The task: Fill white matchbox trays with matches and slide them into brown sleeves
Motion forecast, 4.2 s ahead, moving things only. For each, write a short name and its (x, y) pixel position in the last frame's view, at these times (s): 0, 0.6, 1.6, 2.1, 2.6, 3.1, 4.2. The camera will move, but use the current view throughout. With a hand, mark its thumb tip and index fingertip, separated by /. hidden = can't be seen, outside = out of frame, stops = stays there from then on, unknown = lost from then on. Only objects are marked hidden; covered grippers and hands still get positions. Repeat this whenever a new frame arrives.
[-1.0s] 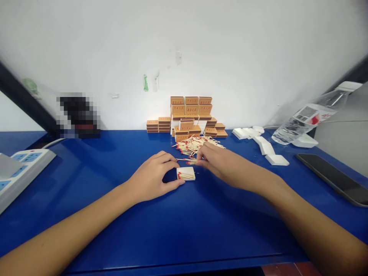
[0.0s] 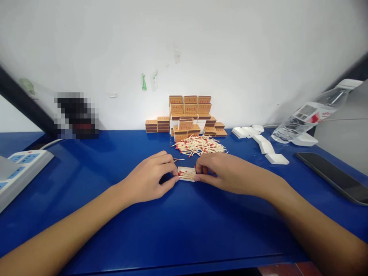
left hand: (178, 176)/(177, 178) (184, 180)/(184, 170) (183, 181)/(185, 178) (183, 181)/(184, 177) (183, 181)/(185, 172) (183, 181)/(186, 171) (183, 182)/(189, 165)
right hand: (197, 176)/(201, 177) (200, 172)/(202, 177) (198, 175)/(203, 177) (191, 174)/(196, 175) (192, 171)/(193, 176) stops

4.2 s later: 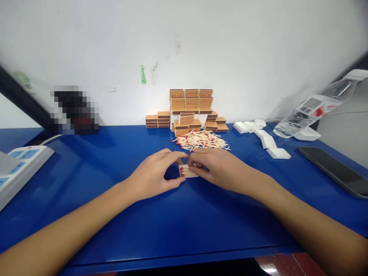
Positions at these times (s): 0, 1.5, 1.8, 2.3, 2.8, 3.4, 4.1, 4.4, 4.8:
red-tipped match: hidden (174, 153) (177, 150) (177, 147) (180, 151) (187, 168) hidden hidden hidden
red-tipped match: hidden (183, 153) (186, 148) (183, 146) (184, 144) (188, 169) hidden hidden hidden
left hand: (183, 178)/(189, 160) (171, 154)/(167, 157) (175, 150)/(172, 149) (183, 153)/(181, 150) (184, 153)/(175, 153) (187, 179)/(188, 153) (187, 178)/(188, 152) (188, 178)/(188, 157) (187, 179)/(189, 160)
right hand: (191, 168)/(193, 172) (189, 152)/(191, 155) (187, 148)/(192, 155) (178, 150)/(182, 161) (178, 149)/(181, 159) (191, 171)/(195, 175) (192, 168)/(191, 172) (197, 153)/(199, 158) (199, 150)/(191, 149)

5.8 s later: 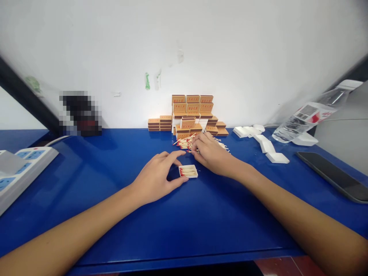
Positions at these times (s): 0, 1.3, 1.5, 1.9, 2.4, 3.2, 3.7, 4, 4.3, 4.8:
small bunch of red-tipped matches: (191, 152) (186, 168) (187, 169) hidden hidden hidden hidden hidden hidden hidden
right hand: (193, 150)/(192, 153) (192, 169)/(189, 171) (193, 169)/(191, 172) (187, 148)/(185, 145) (185, 151)/(190, 151) (196, 148)/(201, 151) (190, 167)/(190, 170) (189, 167)/(191, 170) (193, 169)/(193, 171) (187, 173)/(187, 177)

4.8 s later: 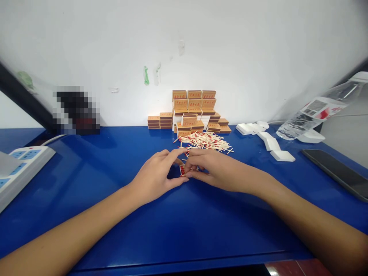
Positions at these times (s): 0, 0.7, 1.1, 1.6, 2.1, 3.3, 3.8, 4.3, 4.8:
white matchbox tray: (187, 171) (189, 170) (192, 177) (190, 173) stops
red-tipped match: hidden hidden (191, 159) (190, 159) (195, 159) (193, 160) (190, 168) hidden hidden
left hand: (186, 178)/(190, 152) (186, 177)/(190, 151) (189, 182)/(194, 158) (187, 178)/(191, 153) stops
right hand: (189, 173)/(188, 177) (197, 159)/(202, 165) (191, 160)/(200, 161) (193, 158)/(200, 162) (197, 156)/(203, 160) (197, 160)/(203, 164) (195, 163)/(200, 167) (197, 156)/(200, 160) (197, 154)/(201, 159)

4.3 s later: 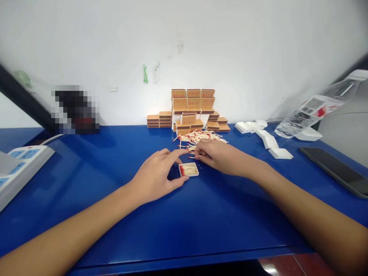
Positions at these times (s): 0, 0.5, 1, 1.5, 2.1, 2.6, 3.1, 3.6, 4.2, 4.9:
white matchbox tray: (189, 169) (189, 169) (187, 170) (187, 169) (188, 170) (186, 166) (186, 161) (186, 159) (181, 158) (183, 163)
left hand: (185, 176)/(190, 153) (185, 176)/(190, 152) (185, 175)/(189, 152) (186, 175)/(189, 152) (186, 175)/(190, 154) (184, 172)/(187, 150) (183, 167)/(184, 146) (182, 165)/(183, 145) (177, 162)/(178, 142) (180, 169)/(184, 147)
right hand: (196, 155)/(199, 159) (196, 153)/(200, 157) (199, 154)/(202, 158) (193, 169)/(195, 172) (195, 159)/(195, 163) (196, 148)/(187, 147) (188, 157)/(191, 160) (194, 146)/(195, 148) (206, 152)/(210, 155) (194, 156)/(197, 159)

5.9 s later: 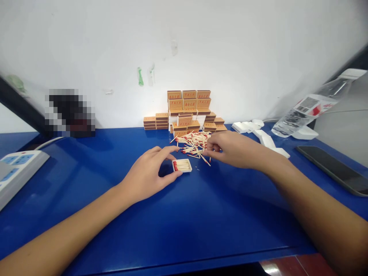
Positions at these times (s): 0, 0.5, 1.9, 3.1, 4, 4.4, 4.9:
white matchbox tray: (182, 166) (183, 168) (179, 158) (184, 170) stops
left hand: (180, 171)/(181, 150) (180, 173)/(183, 153) (178, 164)/(177, 143) (181, 176)/(184, 156) (182, 174)/(184, 154) stops
right hand: (204, 152)/(214, 155) (205, 155)/(209, 159) (186, 157)/(185, 160) (186, 167)/(190, 171) (201, 149)/(203, 152) (198, 157)/(202, 160) (196, 156)/(205, 160)

